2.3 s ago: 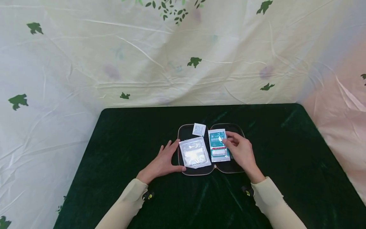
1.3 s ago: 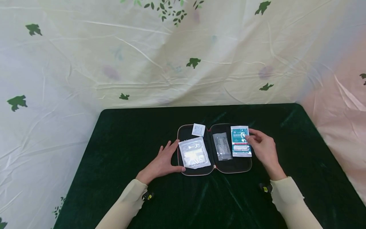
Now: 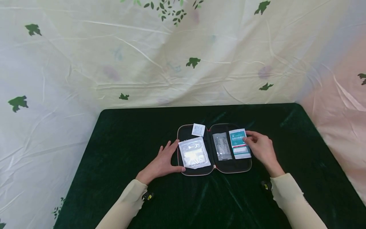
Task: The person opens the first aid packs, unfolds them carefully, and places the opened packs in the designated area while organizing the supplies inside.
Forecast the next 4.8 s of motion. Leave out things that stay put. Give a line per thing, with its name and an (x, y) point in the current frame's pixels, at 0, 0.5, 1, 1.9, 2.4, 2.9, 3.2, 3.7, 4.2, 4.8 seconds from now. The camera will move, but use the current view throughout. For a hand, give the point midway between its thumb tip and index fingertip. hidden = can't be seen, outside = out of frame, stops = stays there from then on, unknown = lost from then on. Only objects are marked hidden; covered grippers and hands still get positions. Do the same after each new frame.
teal and white wipe packet: (240, 144) (237, 144) (232, 145) (227, 146) (224, 146) (222, 146) stops
right hand: (245, 134) (242, 134) (238, 136) (233, 137) (232, 137) (231, 138) (232, 139) (232, 137) (225, 137) (213, 138)

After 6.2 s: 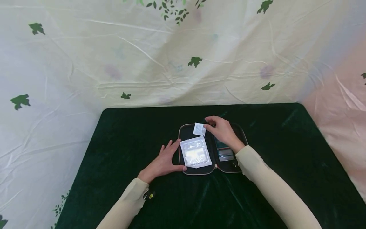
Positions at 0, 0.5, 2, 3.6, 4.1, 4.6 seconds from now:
small white square sachet: (200, 129) (199, 129) (207, 123) (236, 128) (237, 131) (240, 141)
right hand: (205, 122) (202, 124) (212, 119) (241, 126) (243, 127) (245, 137)

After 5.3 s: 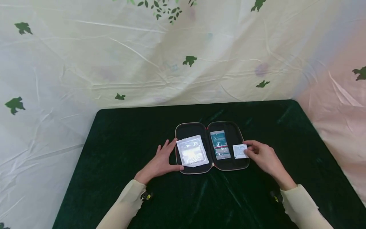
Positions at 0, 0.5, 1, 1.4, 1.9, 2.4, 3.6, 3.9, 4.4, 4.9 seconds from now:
small white square sachet: (240, 151) (240, 155) (236, 159) (234, 160) (233, 160) (231, 160) (230, 160) (228, 160) stops
right hand: (245, 146) (243, 151) (240, 153) (238, 156) (238, 155) (237, 156) (235, 156) (234, 156) (234, 155) (234, 152)

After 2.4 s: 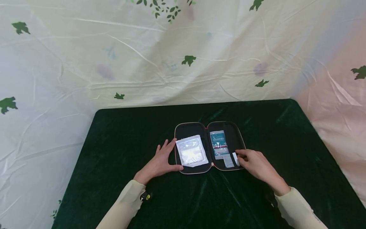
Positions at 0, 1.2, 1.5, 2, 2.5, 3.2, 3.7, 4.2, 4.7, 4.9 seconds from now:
right hand: (237, 156) (235, 156) (233, 156) (233, 156) (234, 152) (233, 150) (227, 143) (213, 141) (203, 142) (203, 142)

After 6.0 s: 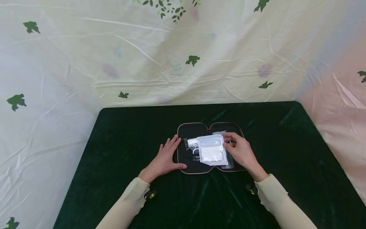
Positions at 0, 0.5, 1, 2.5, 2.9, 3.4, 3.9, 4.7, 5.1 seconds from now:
large white gauze packet: (212, 150) (224, 149) (231, 148) (229, 145) stops
tape roll in clear wrapper: (196, 152) (196, 152) (196, 152) (196, 152) (195, 152) (194, 155) (192, 157) stops
right hand: (223, 139) (235, 138) (240, 137) (202, 148) (197, 151) (194, 154) (190, 154) (195, 154) (198, 156)

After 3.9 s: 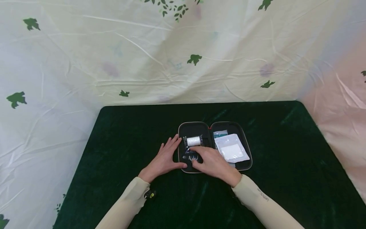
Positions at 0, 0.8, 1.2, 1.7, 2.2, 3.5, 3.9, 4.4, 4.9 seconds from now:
right hand: (191, 154) (196, 154) (199, 156) (199, 156) (196, 160) (201, 151) (205, 144) (207, 136) (199, 135)

